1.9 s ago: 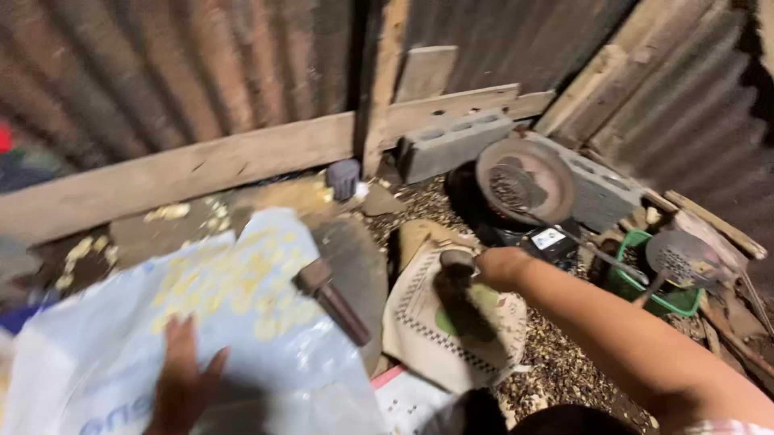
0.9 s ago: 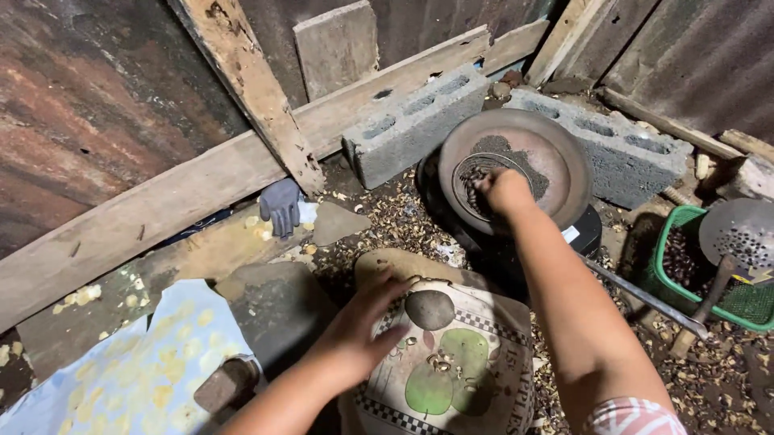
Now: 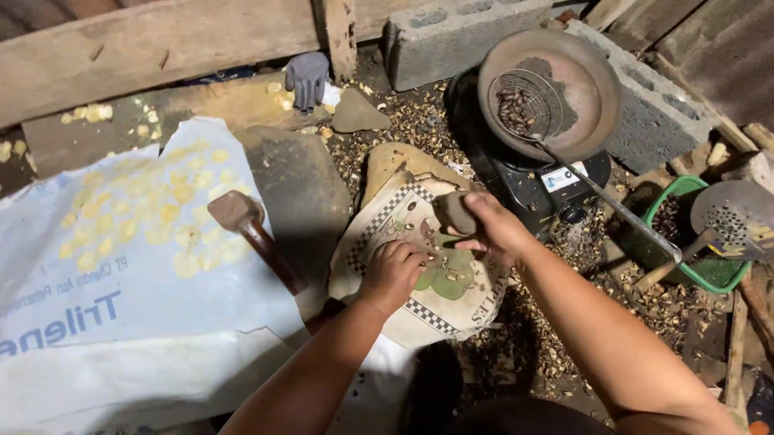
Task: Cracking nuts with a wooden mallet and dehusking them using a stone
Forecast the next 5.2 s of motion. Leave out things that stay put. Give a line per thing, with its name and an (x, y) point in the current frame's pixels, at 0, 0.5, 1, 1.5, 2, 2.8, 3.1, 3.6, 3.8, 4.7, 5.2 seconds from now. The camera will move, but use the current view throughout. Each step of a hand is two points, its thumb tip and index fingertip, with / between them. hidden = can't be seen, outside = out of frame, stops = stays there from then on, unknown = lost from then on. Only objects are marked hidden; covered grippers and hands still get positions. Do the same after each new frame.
round grey stone: (458, 213) (424, 198) (421, 198) (425, 203) (465, 253) (453, 262) (433, 262) (440, 263) (435, 251) (425, 252) (429, 247)
left hand: (424, 268)/(426, 258) (431, 278)/(429, 267) (428, 279)/(432, 260) (427, 280)/(428, 262) (439, 271)/(435, 258) (425, 264)/(427, 254) (416, 260)/(419, 246) (421, 265)/(418, 256) (416, 271)/(412, 245) (415, 269)/(409, 241) (405, 258)/(409, 243)
right hand: (467, 192)/(467, 190) (423, 204)/(425, 183) (422, 207)/(424, 184) (424, 209)/(428, 192) (466, 268)/(473, 242) (454, 278)/(453, 250) (435, 277)/(435, 249) (442, 280)/(444, 252) (435, 266)/(442, 241) (424, 268)/(427, 242) (430, 261)/(432, 235)

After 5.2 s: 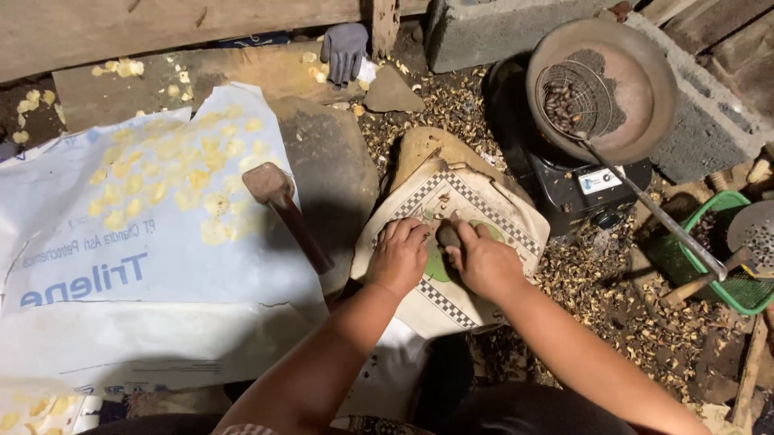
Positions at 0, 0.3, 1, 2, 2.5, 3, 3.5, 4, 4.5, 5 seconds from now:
round grey stone: (450, 236) (476, 250) (462, 233) (457, 223) (442, 236) (455, 230) (443, 238) (454, 230) (442, 229) (428, 235)
left hand: (424, 244)/(429, 230) (429, 246)/(435, 233) (427, 240)/(430, 223) (421, 242)/(429, 233) (422, 240)/(421, 234) (420, 247)/(422, 230) (422, 241)/(421, 231) (415, 240)/(421, 230) (410, 235)/(419, 217) (411, 240)/(414, 211)
right hand: (450, 251)/(455, 224) (477, 264)/(485, 239) (461, 245)/(470, 221) (455, 232)/(465, 213) (444, 253)/(445, 220) (455, 245)/(461, 216) (445, 257)/(446, 227) (454, 242)/(461, 214) (438, 242)/(450, 220) (433, 254)/(431, 227)

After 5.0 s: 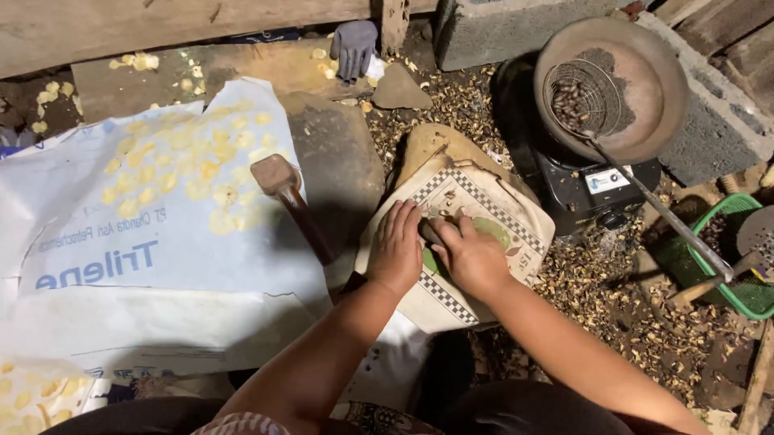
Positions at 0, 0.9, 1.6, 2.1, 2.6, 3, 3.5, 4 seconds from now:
round grey stone: (433, 231) (472, 217) (481, 222) stops
left hand: (415, 235)/(419, 206) (369, 264)/(362, 268) (368, 287)/(364, 290) (375, 336)/(364, 334) (391, 288)/(405, 297) (418, 237)/(417, 245) (421, 237)/(424, 235) (434, 248)/(438, 241)
right hand: (437, 249)/(436, 223) (474, 236)/(471, 205) (471, 266)/(472, 264) (458, 269)/(458, 256) (483, 266)/(485, 260) (465, 265)/(465, 253) (460, 271)/(460, 264) (492, 261)/(482, 252)

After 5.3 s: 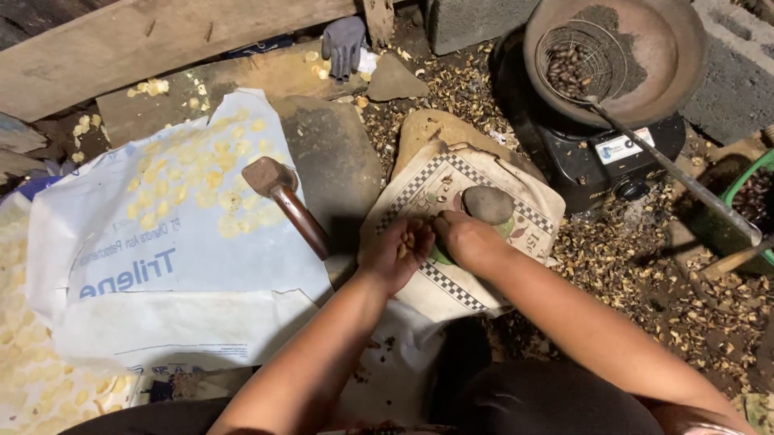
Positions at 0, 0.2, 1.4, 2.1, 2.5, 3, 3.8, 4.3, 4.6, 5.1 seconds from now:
brown mallet: (283, 198) (283, 198) (283, 198) (269, 183) (229, 224) (226, 225) (152, 210) (164, 229) (58, 201) (145, 203)
pale blue printed plastic sheet: (184, 232) (184, 232) (184, 232) (191, 245) (179, 249) (182, 252) (163, 251) (159, 258) (169, 256) (159, 256)
handful of small nuts: (408, 243) (407, 246) (447, 252) (270, 235) (180, 227) hidden hidden hidden hidden hidden
left hand: (408, 217)/(414, 225) (405, 218)/(413, 227) (441, 211)/(452, 218) (191, 221)/(188, 212) (186, 228)/(183, 225) (207, 230)/(200, 227) (173, 244)/(161, 235) (166, 252)/(161, 243) (183, 219)/(172, 206) (180, 250)/(152, 232)
right hand: (439, 235)/(441, 230) (470, 223)/(470, 226) (442, 246)/(430, 245) (272, 198)/(306, 179) (244, 234)/(266, 217) (238, 238)/(270, 214) (171, 221)/(200, 202) (185, 241)/(212, 224) (106, 207)/(125, 206) (164, 212)/(196, 196)

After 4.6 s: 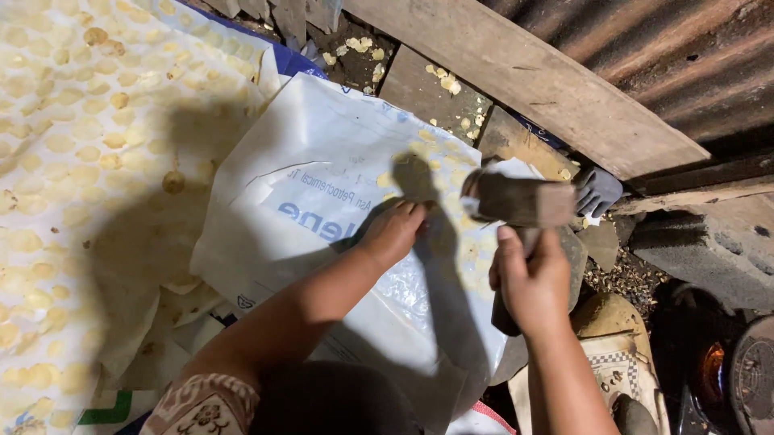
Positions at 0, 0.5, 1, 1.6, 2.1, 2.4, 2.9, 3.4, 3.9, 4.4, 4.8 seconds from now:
brown mallet: (522, 217) (458, 216) (458, 215) (441, 230) (425, 229) (436, 217) (471, 319) (483, 322) (598, 275) (507, 240) (490, 231)
pale blue printed plastic sheet: (363, 232) (371, 234) (364, 233) (369, 241) (373, 243) (370, 239) (391, 244) (406, 246) (390, 245) (393, 242) (397, 241)
left hand: (415, 223)/(423, 209) (404, 253)/(406, 222) (378, 234)/(376, 217) (392, 233)/(392, 231) (378, 231)/(378, 224) (386, 237)/(379, 206) (409, 218)/(401, 191) (412, 240)/(418, 232) (441, 246)/(443, 240) (415, 236)/(417, 231) (409, 238)/(413, 234)
right hand: (503, 231)/(509, 242) (450, 228)/(468, 233) (443, 230)/(465, 237) (429, 245)/(450, 248) (416, 247)/(438, 250) (424, 232)/(449, 231) (458, 336)/(474, 330) (467, 338)/(483, 346) (555, 276)/(541, 309) (490, 253)/(502, 271) (478, 243)/(491, 258)

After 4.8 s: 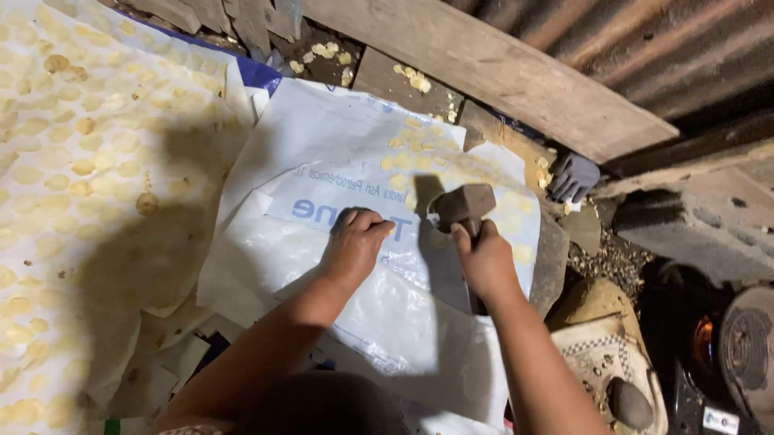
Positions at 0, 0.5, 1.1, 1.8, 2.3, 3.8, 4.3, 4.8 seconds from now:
brown mallet: (466, 217) (540, 213) (440, 220) (409, 215) (416, 213) (405, 180) (473, 220) (525, 272)
pale blue printed plastic sheet: (373, 236) (364, 235) (378, 236) (381, 233) (381, 233) (380, 235) (363, 233) (328, 210)
left hand: (389, 232)/(392, 228) (415, 224)/(412, 217) (375, 231)/(375, 220) (368, 218)/(362, 216) (370, 219)/(363, 217) (354, 215)/(356, 189) (361, 229)/(344, 187) (338, 229)/(314, 184)
right hand: (456, 231)/(471, 244) (503, 225)/(502, 252) (432, 228)/(451, 235) (403, 233)/(427, 236) (411, 229)/(434, 233) (400, 195)/(423, 204) (463, 231)/(472, 240) (512, 287)/(528, 290)

